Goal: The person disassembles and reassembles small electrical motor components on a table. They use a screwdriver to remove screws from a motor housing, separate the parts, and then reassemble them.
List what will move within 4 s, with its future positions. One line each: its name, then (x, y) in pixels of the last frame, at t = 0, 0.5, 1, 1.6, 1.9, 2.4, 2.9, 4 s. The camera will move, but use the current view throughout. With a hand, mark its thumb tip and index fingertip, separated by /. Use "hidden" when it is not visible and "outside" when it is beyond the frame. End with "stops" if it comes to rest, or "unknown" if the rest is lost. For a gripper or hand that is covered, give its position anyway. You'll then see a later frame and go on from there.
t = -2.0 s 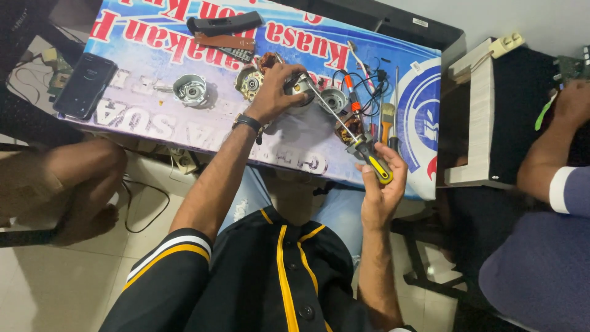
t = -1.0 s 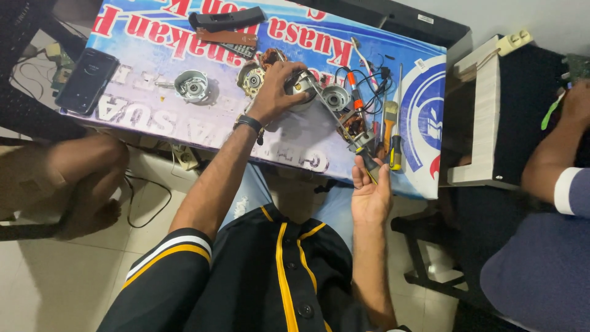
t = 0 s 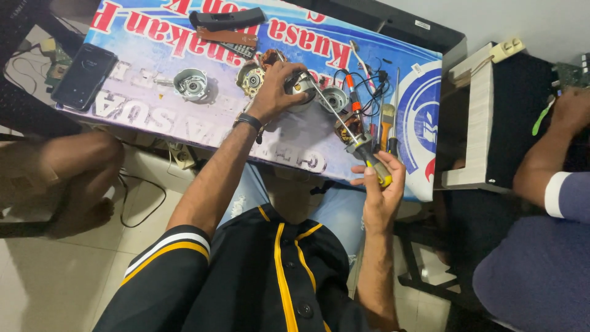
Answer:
right hand: (370, 169)/(379, 154) (368, 174)/(383, 158) (366, 173)/(381, 158) (366, 175)/(381, 161) (364, 175)/(379, 161) (364, 175)/(380, 160) (365, 173)/(379, 159) (384, 169)/(386, 162)

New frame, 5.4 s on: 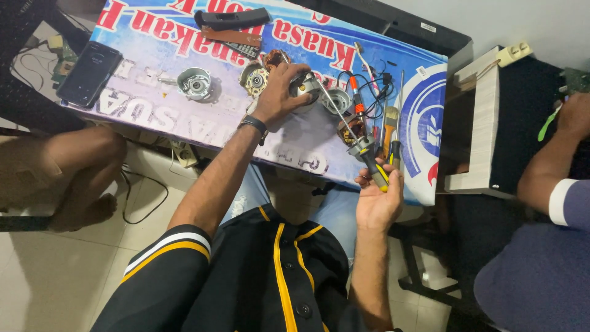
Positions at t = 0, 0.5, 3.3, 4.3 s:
right hand: (396, 173)/(387, 169) (395, 173)/(385, 168) (377, 174)/(389, 155) (380, 167)/(386, 157)

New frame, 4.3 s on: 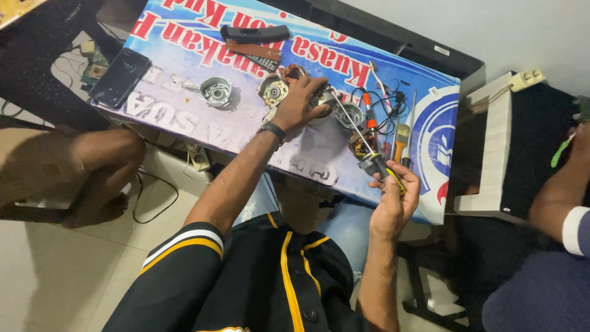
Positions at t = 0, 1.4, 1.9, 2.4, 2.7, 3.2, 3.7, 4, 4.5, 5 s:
long screwdriver with black and yellow handle: (373, 154) (383, 159) (366, 119) (332, 64) (333, 65) (333, 71) (341, 72) (352, 81) (352, 89) (353, 100)
right hand: (391, 178)/(396, 169) (396, 189)/(398, 177) (348, 124)/(355, 119) (323, 78)/(329, 70) (324, 80)/(328, 73) (325, 84)/(330, 76) (326, 83)/(333, 76) (341, 87)/(344, 82) (329, 100)/(341, 92) (336, 111)/(342, 104)

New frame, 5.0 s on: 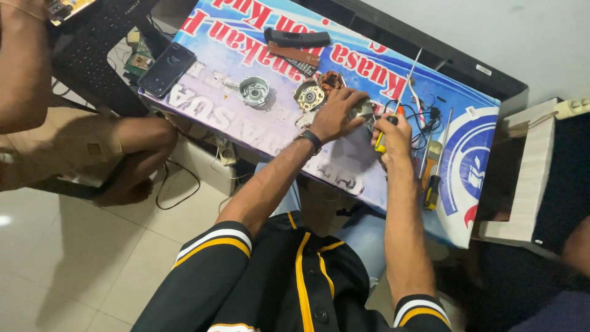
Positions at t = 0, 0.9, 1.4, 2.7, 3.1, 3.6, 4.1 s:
long screwdriver with black and yellow handle: (395, 113) (265, 62) (295, 61) (377, 106) (376, 107) (385, 122) (391, 169)
silver motor end cover: (367, 114) (364, 112) hidden (364, 113) (364, 116) (365, 126) (376, 157)
left hand: (364, 121)/(368, 97) (370, 123)/(370, 94) (363, 122)/(367, 91) (351, 118)/(364, 89) (345, 118)/(364, 90) (344, 128)/(367, 97) (341, 121)/(355, 90)
right hand: (375, 122)/(382, 116) (259, 80)/(260, 73) (288, 69)/(284, 64) (342, 118)/(370, 107) (345, 122)/(373, 108) (341, 129)/(372, 126) (374, 162)/(377, 149)

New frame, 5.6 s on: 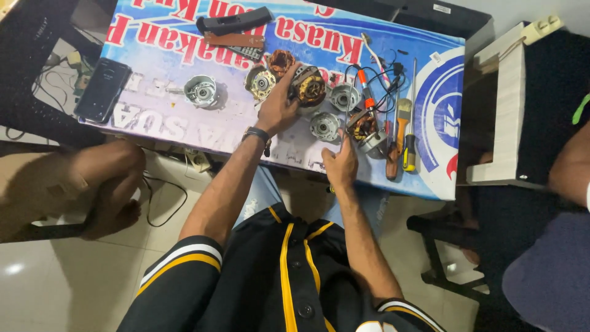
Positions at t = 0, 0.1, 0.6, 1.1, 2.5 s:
right hand: (325, 149)/(339, 129) (326, 148)/(339, 129) (326, 150)/(334, 134) (328, 149)/(334, 137) (327, 149)/(332, 140)

